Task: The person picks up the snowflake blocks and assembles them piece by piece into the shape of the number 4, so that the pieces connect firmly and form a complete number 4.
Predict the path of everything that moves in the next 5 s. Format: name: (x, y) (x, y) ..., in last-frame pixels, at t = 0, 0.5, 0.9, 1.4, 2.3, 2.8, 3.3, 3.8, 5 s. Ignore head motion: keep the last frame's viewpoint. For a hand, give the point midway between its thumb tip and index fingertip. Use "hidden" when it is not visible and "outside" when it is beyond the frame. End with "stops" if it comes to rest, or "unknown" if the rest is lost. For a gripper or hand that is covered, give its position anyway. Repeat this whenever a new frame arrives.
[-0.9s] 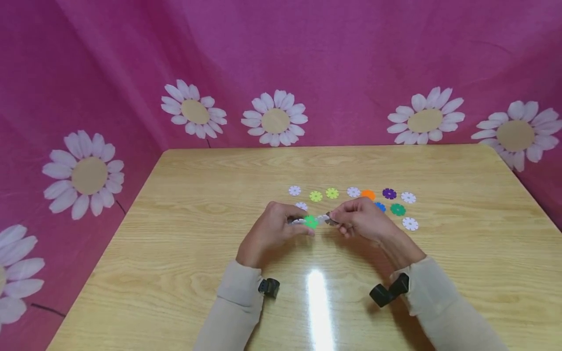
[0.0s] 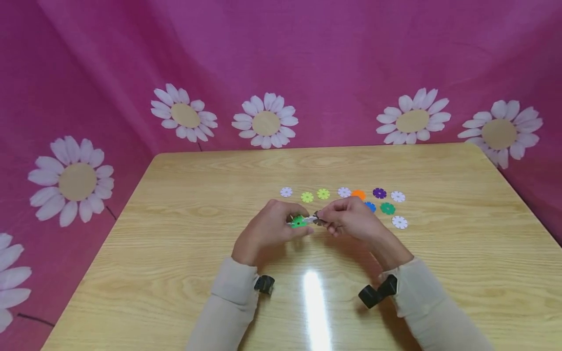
blue snowflake block: (371, 207) (371, 207) hidden hidden (366, 205) (367, 206) (369, 206) (356, 206) (327, 210)
right hand: (320, 215) (322, 213) (337, 204) (350, 195) (365, 207) (366, 209) (367, 207) (357, 205) (327, 209)

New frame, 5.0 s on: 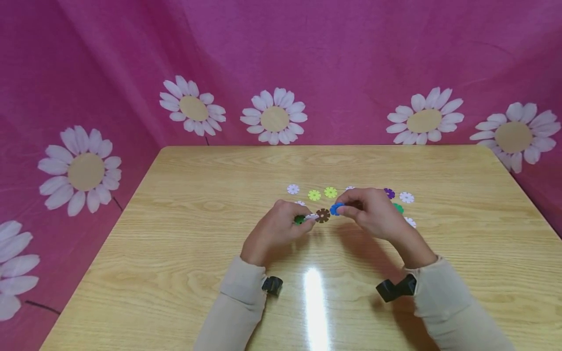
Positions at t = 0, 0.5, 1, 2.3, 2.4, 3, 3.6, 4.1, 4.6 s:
white and light green snowflake block assembly: (302, 219) (302, 220) (305, 218) (310, 213) (312, 214) (318, 213) (324, 206) (322, 204) (318, 203)
brown snowflake block: (322, 215) (322, 216) (324, 214) (324, 201) (326, 201) (327, 197) (324, 187) (319, 186) (314, 183)
blue snowflake block: (337, 209) (334, 211) (333, 208) (330, 189) (331, 189) (330, 183) (324, 174) (315, 173) (311, 169)
left hand: (317, 221) (317, 222) (319, 222) (323, 210) (323, 210) (327, 209) (325, 231) stops
right hand: (337, 208) (335, 209) (335, 207) (328, 211) (326, 211) (330, 205) (331, 195) (328, 193) (349, 191)

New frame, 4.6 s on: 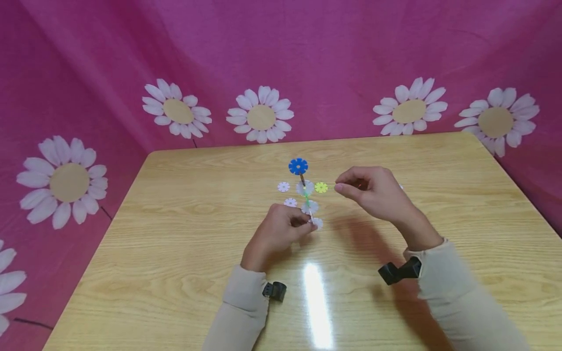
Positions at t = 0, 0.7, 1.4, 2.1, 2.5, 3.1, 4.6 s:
white snowflake block: (397, 214) (397, 214) (395, 212) (394, 214) (378, 211) (347, 209) (313, 208)
right hand: (337, 186) (382, 200) (392, 210) (392, 211) (377, 210) (351, 210) (321, 209)

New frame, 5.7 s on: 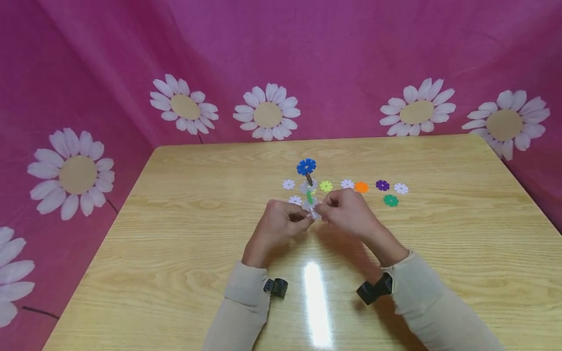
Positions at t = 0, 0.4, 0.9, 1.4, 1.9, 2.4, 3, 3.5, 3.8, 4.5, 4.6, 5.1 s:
white and light green snowflake block assembly: (310, 197) (306, 195) (302, 195) (302, 194) (301, 194) (302, 195) (299, 194) (299, 194) (299, 194) (302, 196) stops
brown snowflake block: (309, 179) (304, 177) (298, 175) (298, 175) (298, 176) (299, 176) (296, 176) (296, 176) (295, 176) (298, 177) stops
blue snowflake block: (306, 167) (300, 163) (295, 161) (295, 162) (293, 162) (295, 162) (292, 162) (291, 163) (290, 163) (292, 164) stops
dark green snowflake block: (391, 200) (391, 200) (391, 200) (391, 200) (391, 200) (388, 200) (390, 198) (389, 201) (387, 201) (360, 198) (355, 198) (339, 198)
right hand: (320, 210) (331, 202) (352, 198) (369, 197) (383, 197) (387, 198) (389, 200) (389, 202) (385, 202) (362, 199) (357, 199) (341, 199)

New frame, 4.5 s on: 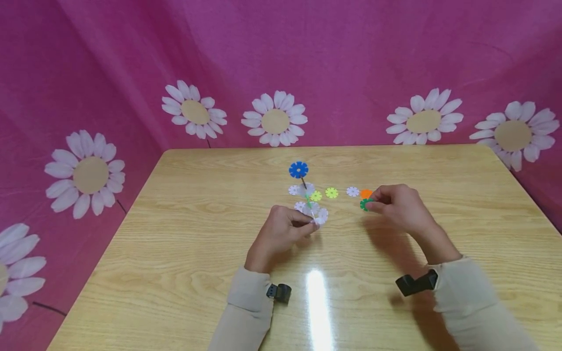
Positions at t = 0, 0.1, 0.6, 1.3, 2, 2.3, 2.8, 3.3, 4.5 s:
dark green snowflake block: (366, 204) (361, 204) (345, 204) (334, 205) (330, 208) (332, 209) (328, 209) (328, 209) (320, 214)
right hand: (368, 205) (363, 205) (347, 205) (336, 204) (334, 208) (334, 208) (332, 209) (332, 210) (324, 215)

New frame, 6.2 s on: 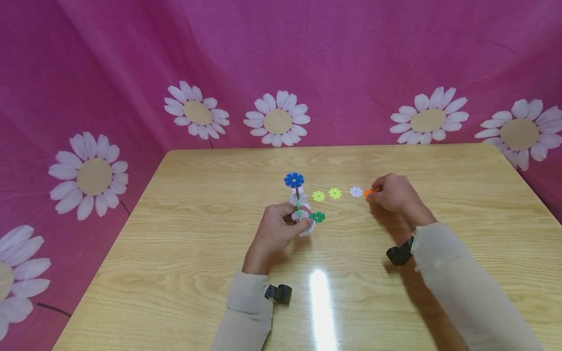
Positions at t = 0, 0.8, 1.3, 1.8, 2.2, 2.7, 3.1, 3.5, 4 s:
orange snowflake block: (369, 194) (371, 196) (375, 199) (364, 198) (350, 199) (337, 200) (329, 203) (326, 204) (323, 202)
right hand: (368, 192) (372, 196) (375, 200) (366, 199) (352, 200) (339, 202) (332, 204) (329, 205) (326, 203)

